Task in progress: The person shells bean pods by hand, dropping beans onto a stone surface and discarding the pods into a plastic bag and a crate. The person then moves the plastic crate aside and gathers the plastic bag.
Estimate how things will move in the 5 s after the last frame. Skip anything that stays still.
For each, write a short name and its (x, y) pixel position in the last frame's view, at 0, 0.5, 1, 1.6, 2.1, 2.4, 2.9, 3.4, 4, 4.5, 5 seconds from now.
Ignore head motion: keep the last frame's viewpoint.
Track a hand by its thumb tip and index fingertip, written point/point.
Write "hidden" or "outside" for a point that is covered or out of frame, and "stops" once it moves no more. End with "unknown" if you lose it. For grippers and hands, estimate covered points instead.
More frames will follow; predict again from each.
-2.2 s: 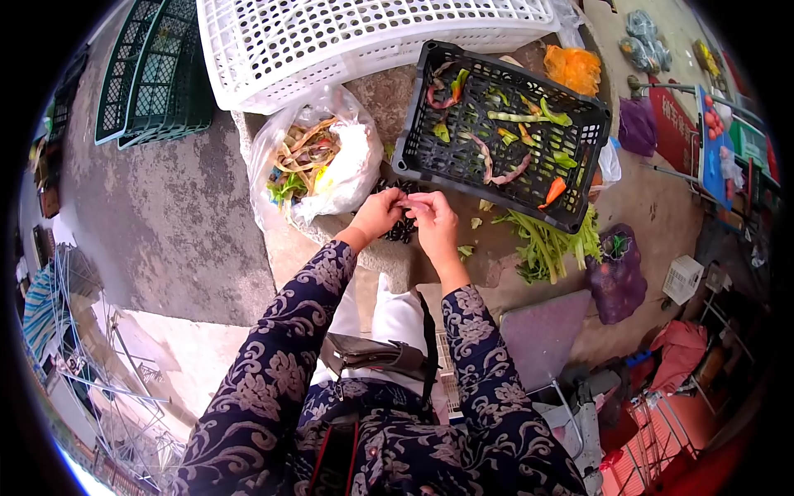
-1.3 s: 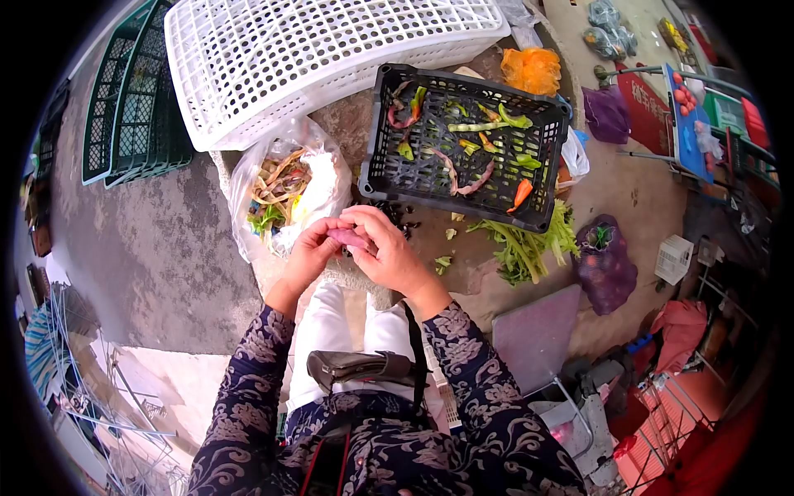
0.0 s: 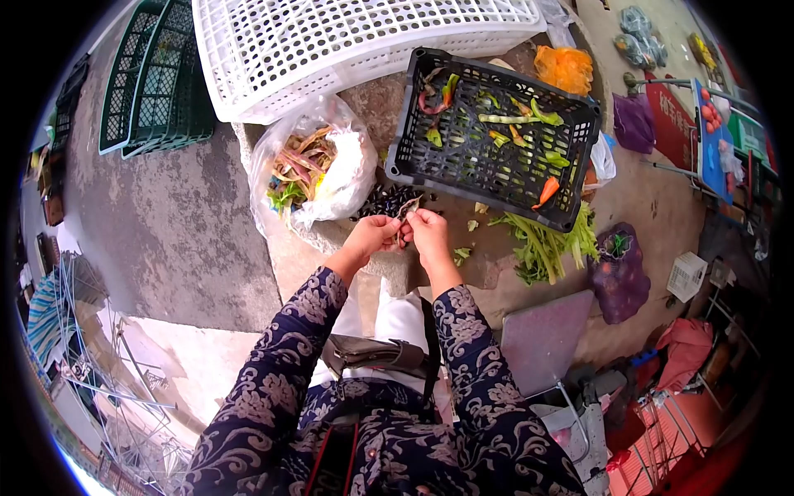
long bent pinkish bean pod: (404, 213) (387, 233) (382, 223) (369, 226) (372, 224) (377, 216) (379, 206) (348, 190) (308, 141) hidden hidden
curved reddish bean pod: (427, 108) (427, 108) (427, 108) (427, 108) (427, 108) (427, 108) (427, 108) (427, 108) (427, 108) (427, 107) (434, 162)
left hand: (397, 220)/(403, 229) (387, 235)/(391, 226) (381, 227)/(384, 217) (378, 218)/(383, 220) (383, 229)/(378, 232) (386, 226)/(376, 223) (385, 215)/(383, 212) (357, 192)/(354, 182) (300, 176)/(298, 150) (432, 120)/(436, 110) (429, 169)/(429, 162)
right hand: (409, 212)/(405, 219) (407, 224)/(401, 221) (389, 239)/(383, 230) (388, 234)/(388, 234) (389, 228)/(393, 225) (389, 225)/(392, 225) (390, 221)/(399, 224) (377, 216)/(390, 227) (490, 173)/(495, 169) (386, 230)/(392, 217) (429, 205)/(420, 201)

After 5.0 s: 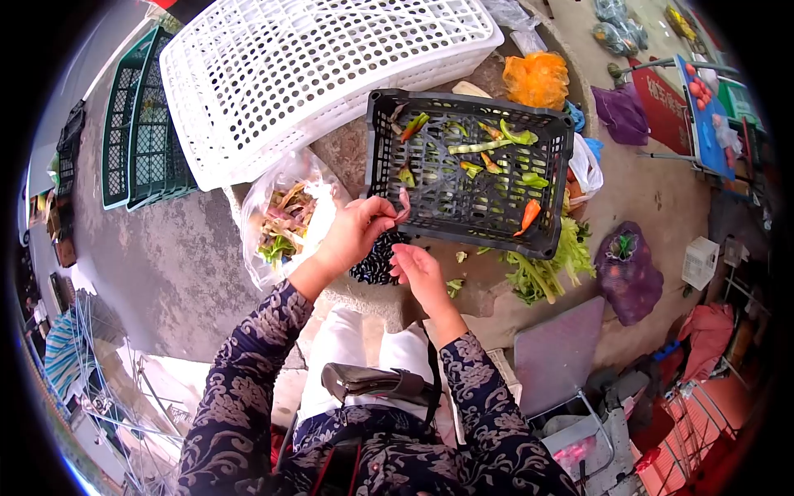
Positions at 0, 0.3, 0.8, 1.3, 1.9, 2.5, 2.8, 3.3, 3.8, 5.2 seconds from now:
curved reddish bean pod: (403, 207) (381, 248) (375, 262) (374, 266) (366, 267) (367, 284) (370, 288) (364, 286) (292, 252) hidden
pale green bean pod: (476, 148) (476, 148) (476, 148) (476, 148) (476, 148) (476, 148) (476, 148) (476, 148) (476, 148) (366, 251)
left hand: (390, 221)/(389, 215) (370, 269)/(369, 260) (354, 259)/(362, 262) (358, 267)/(364, 263) (355, 272)/(358, 270) (350, 296)/(358, 288) (346, 301)/(353, 297) (341, 296)/(346, 294) (276, 270)/(281, 259) (356, 257)/(358, 259)
right hand: (400, 253)/(394, 248) (378, 257)/(371, 261) (372, 265)/(363, 267) (374, 260)/(370, 248) (362, 264)/(361, 258) (364, 280)/(360, 276) (370, 284)/(364, 282) (365, 288)/(361, 286) (377, 261)/(378, 244) (360, 262)/(366, 262)

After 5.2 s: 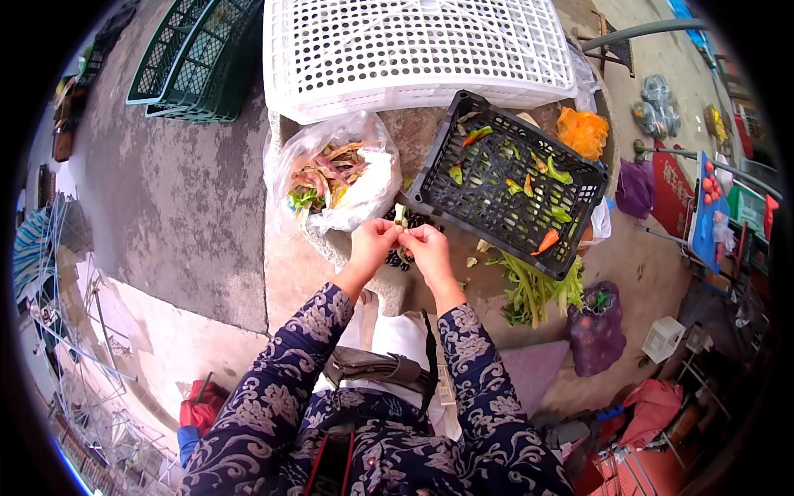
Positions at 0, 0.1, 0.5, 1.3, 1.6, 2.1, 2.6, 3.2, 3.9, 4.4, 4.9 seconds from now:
pale green bean pod: (401, 227) (397, 232) (386, 252) (370, 251) (340, 205) (319, 169) stops
orange pepper: (547, 241) (547, 241) (547, 241) (547, 241) (547, 241) (494, 212) (433, 183) (424, 167) (375, 237) (326, 175) (333, 186)
left hand: (398, 227)/(398, 230) (395, 231)/(393, 233) (388, 252)/(384, 249) (362, 241)/(355, 240) (332, 193)/(324, 188) (379, 203)/(381, 196) (457, 190)/(453, 189) (453, 170)/(449, 168) (384, 243)/(383, 229) (324, 187)/(322, 166) (362, 181)/(364, 169)
right hand: (401, 234)/(405, 235) (398, 237)/(405, 237) (389, 255)/(388, 251) (376, 268)/(389, 265) (405, 250)/(416, 239) (545, 228)/(554, 224) (517, 165)/(528, 156) (500, 157)/(502, 154) (420, 236)/(424, 233) (437, 175)/(435, 170) (465, 132)/(472, 126)

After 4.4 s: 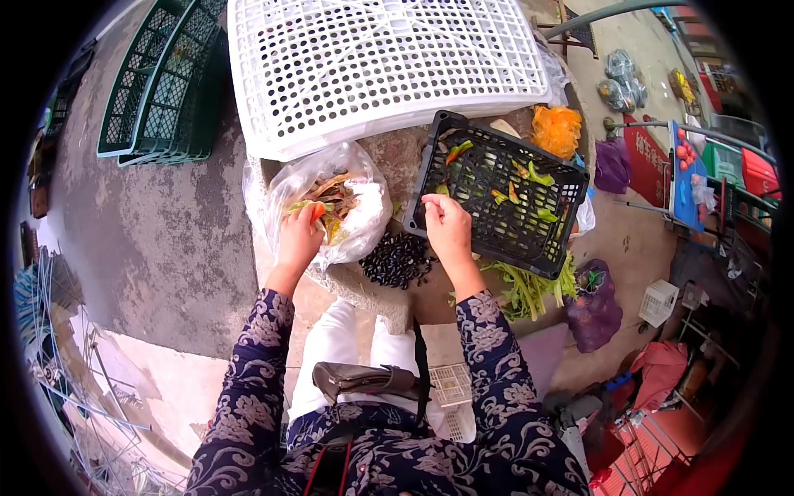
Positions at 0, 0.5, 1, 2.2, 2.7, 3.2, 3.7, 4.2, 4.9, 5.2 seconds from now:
orange pepper: (318, 212) (326, 222) (335, 231) stops
red and green pepper: (458, 151) (455, 146) (435, 281) (413, 322) (422, 324) (415, 319) (408, 313) (410, 316) hidden hidden
small dried brown bean pod: (447, 134) (447, 134) (411, 223) (391, 282) (395, 283) (396, 280) (390, 274) (396, 272) stops
left hand: (319, 227)/(314, 206) (359, 219)/(359, 207) (409, 238)/(410, 231) (390, 286)/(393, 283) (397, 285)/(396, 291) (397, 280)/(396, 285) (392, 288)/(391, 288) (396, 283)/(396, 282) stops
right hand: (430, 205)/(428, 199) (447, 151)/(453, 143) (412, 244)/(407, 240) (393, 288)/(395, 285) (399, 290)/(402, 287) (401, 281)/(402, 279) (399, 279)/(398, 273) (403, 280)/(402, 280) (398, 284)/(404, 279) (403, 280)/(408, 279)

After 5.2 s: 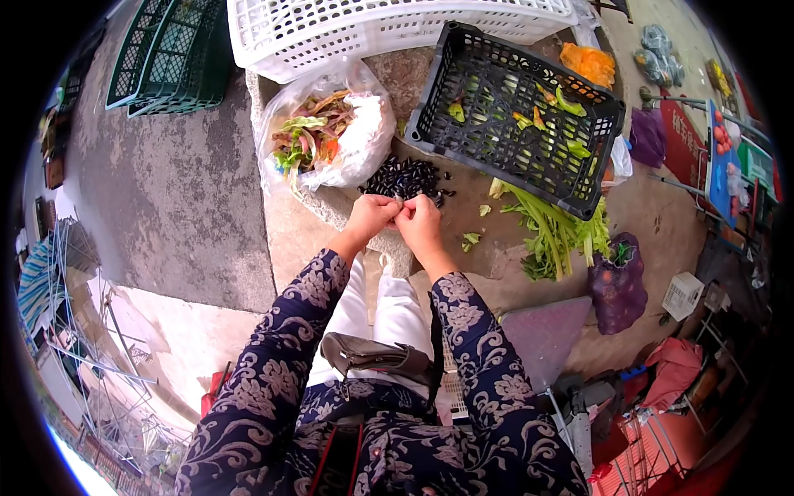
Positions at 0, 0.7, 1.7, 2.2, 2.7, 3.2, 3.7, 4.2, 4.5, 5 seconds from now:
red and green pepper: hidden hidden hidden (407, 240) (409, 239) (409, 240) (405, 240) (411, 229) (414, 223) hidden
small dried brown bean pod: (401, 203) (395, 213) (398, 198) (395, 196) (395, 197) (396, 199) (395, 202) (383, 194) (342, 168) hidden
left hand: (398, 204)/(403, 207) (395, 214)/(401, 214) (391, 195)/(396, 195) (393, 198)/(389, 193) (393, 191)/(392, 194) (394, 197)/(396, 198) (391, 198)/(391, 201) (376, 188)/(379, 190) (332, 162)/(336, 163) (285, 131)/(292, 121)
right hand: (404, 206)/(411, 204) (393, 219)/(400, 214) (400, 205)/(401, 201) (398, 195)/(393, 195) (400, 196)/(396, 198) (402, 198)/(399, 198) (394, 202)/(396, 198) (405, 201)/(406, 188) (433, 166)/(422, 174) (377, 129)/(370, 131)

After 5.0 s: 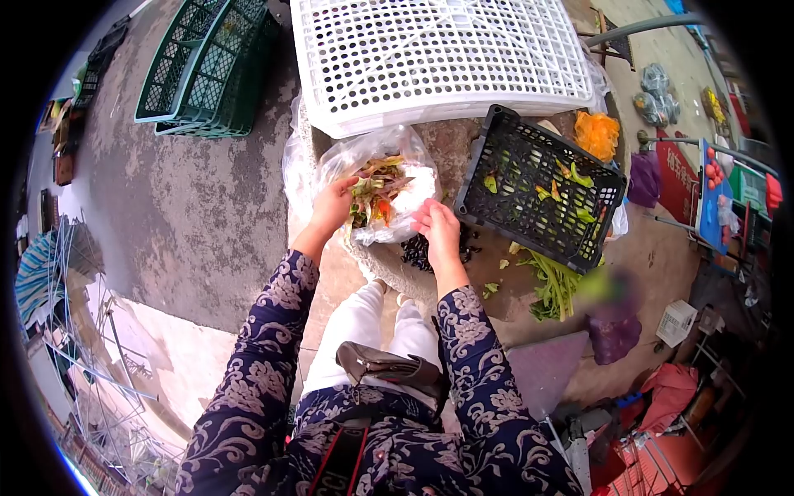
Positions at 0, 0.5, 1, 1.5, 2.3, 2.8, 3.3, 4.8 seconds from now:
black plastic crate: (541, 187) (541, 187) (541, 187) (541, 187) (541, 187) (541, 187) (542, 188) (398, 19)
short green pepper scrap: (490, 184) (490, 184) (490, 184) (499, 181) (538, 201) (365, 203) hidden hidden
bunch of green and yellow pepper scraps: (563, 182) (563, 182) (563, 182) (563, 182) (550, 193) (380, 202) (375, 206) (375, 206)
left hand: (348, 192)/(353, 182) (380, 165)/(382, 158) (458, 159)/(462, 157) (498, 176)/(503, 171) (550, 210)/(543, 197) (374, 210)/(372, 193) (348, 227)/(348, 216) (363, 190)/(366, 184)
right hand: (435, 203)/(426, 202) (446, 228)/(437, 226) (531, 222)/(528, 215) (582, 201)/(584, 198) (554, 193)/(553, 183) (390, 199)/(397, 184) (536, 225)/(513, 232) (481, 286)/(477, 284)

